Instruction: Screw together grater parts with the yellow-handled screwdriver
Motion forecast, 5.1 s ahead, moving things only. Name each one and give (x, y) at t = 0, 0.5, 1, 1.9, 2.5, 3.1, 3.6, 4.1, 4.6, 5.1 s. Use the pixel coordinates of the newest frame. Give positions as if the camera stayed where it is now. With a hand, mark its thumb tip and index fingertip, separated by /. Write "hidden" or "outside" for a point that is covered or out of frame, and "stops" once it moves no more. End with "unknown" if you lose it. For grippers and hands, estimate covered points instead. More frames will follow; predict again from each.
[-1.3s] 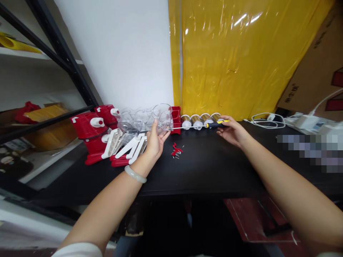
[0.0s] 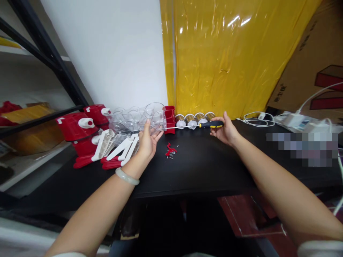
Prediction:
right hand: (220, 111)/(215, 121) (214, 120)/(215, 120) (213, 125)/(215, 120) (215, 115)/(213, 125) (213, 116)/(214, 124) (210, 118)/(212, 123) (212, 116)/(212, 125) (218, 113)/(212, 124) (216, 114)/(212, 125) (221, 112)/(214, 122)

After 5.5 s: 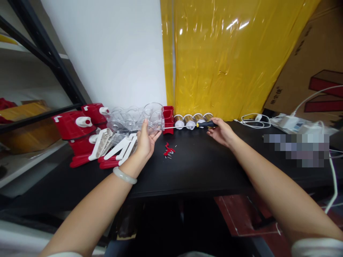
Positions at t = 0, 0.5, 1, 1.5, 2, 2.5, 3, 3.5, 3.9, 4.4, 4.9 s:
right hand: (211, 121)/(214, 120) (211, 120)/(212, 122) (209, 121)/(212, 122) (210, 120)/(212, 122) (210, 119)/(211, 123) (209, 119)/(210, 124) (215, 114)/(211, 123) (215, 116)/(212, 122) (211, 122)/(213, 121) stops

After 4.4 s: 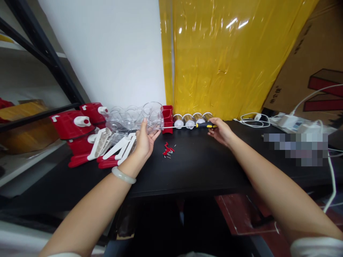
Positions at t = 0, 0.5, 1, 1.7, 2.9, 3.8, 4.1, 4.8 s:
clear plastic grater housing: (148, 117) (148, 117) (148, 118) (149, 118) (137, 95) (170, 72) (171, 75) (167, 77)
yellow and black screwdriver: (193, 126) (193, 126) (193, 125) (194, 125) (185, 121) (178, 128) (181, 127) (181, 129)
left hand: (145, 119)/(149, 120) (144, 119)/(148, 120) (145, 119)/(149, 120) (146, 119)/(149, 120) (138, 95)/(132, 103) (173, 73)/(163, 72) (174, 76)/(163, 75) (170, 75)/(161, 77)
right hand: (209, 121)/(211, 121) (209, 121)/(211, 121) (210, 117)/(211, 121) (213, 119)/(213, 119) (201, 128)/(198, 124) (178, 139)/(182, 136) (185, 139)/(184, 136) (182, 145)/(187, 139)

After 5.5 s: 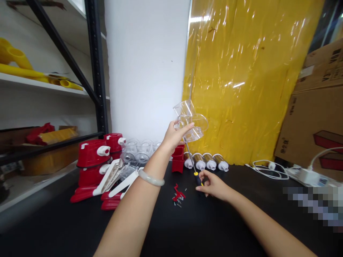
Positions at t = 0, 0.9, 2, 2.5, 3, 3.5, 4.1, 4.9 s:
clear plastic grater housing: (190, 122) (192, 122) (196, 121) (196, 121) (195, 121) (195, 121) (195, 121) (182, 124)
yellow and black screwdriver: (195, 171) (194, 170) (194, 172) (194, 173) (193, 174) (194, 174) (194, 176) (224, 156)
left hand: (194, 124)/(182, 121) (197, 124)/(184, 121) (201, 124)/(188, 120) (200, 123)/(187, 120) (200, 124)/(187, 120) (200, 124)/(187, 120) (200, 124)/(187, 120) (189, 129)/(174, 127)
right hand: (195, 188)/(199, 179) (194, 184)/(195, 178) (196, 192)/(193, 177) (196, 193)/(192, 178) (196, 197)/(191, 180) (194, 200)/(193, 181) (195, 201)/(190, 179) (213, 159)/(208, 166)

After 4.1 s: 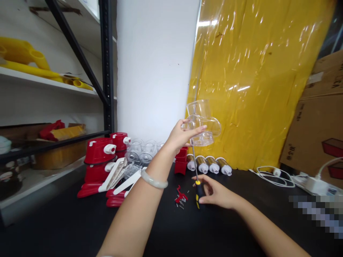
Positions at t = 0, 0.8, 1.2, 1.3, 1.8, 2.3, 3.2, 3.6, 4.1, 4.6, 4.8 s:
clear plastic grater housing: (201, 124) (188, 126) (199, 147) (200, 150) (204, 149) (189, 149) (155, 142) (159, 139) (160, 137) (166, 134) (166, 133)
yellow and black screwdriver: (197, 178) (228, 160) (224, 159) (224, 161) (229, 164) (209, 161) (194, 171) (193, 172) (193, 173) stops
left hand: (207, 126)/(192, 122) (195, 131)/(179, 128) (207, 153)/(190, 146) (209, 157)/(191, 151) (202, 166)/(194, 152) (197, 165)/(196, 159) (159, 144)/(160, 144) (165, 145)/(162, 145) (166, 145)/(162, 145) (173, 148)/(165, 143) (174, 148)/(166, 141)
right hand: (198, 203)/(193, 181) (218, 162)/(212, 169) (212, 165)/(210, 154) (207, 171)/(210, 154) (220, 158)/(214, 162) (205, 154)/(194, 162) (194, 179)/(199, 183) (192, 181)/(197, 185) (192, 182)/(195, 187) (191, 183)/(194, 189) (189, 183)/(192, 188)

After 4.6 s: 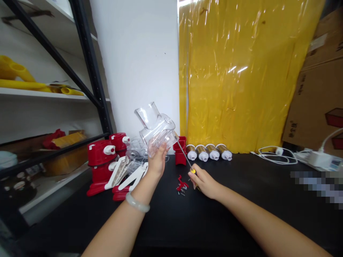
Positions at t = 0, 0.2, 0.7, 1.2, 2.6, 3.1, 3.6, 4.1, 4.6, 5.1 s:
clear plastic grater housing: (157, 129) (156, 128) (174, 115) (180, 115) (179, 114) (179, 113) (181, 113) stops
yellow and black screwdriver: (189, 164) (189, 165) (193, 162) (195, 160) stops
left hand: (165, 142)/(158, 138) (165, 141)/(159, 136) (182, 129)/(174, 125) (189, 127)/(179, 124) (190, 129)/(177, 125) (189, 127)/(176, 125) (192, 128)/(178, 124) stops
right hand: (188, 173)/(192, 177) (187, 173)/(191, 177) (190, 167)/(191, 174) (190, 167)/(192, 169) (193, 178)/(199, 174) (189, 176)/(198, 174) (190, 175)/(198, 174) (193, 172)/(191, 167) (193, 174)/(191, 160) (192, 178)/(193, 156)

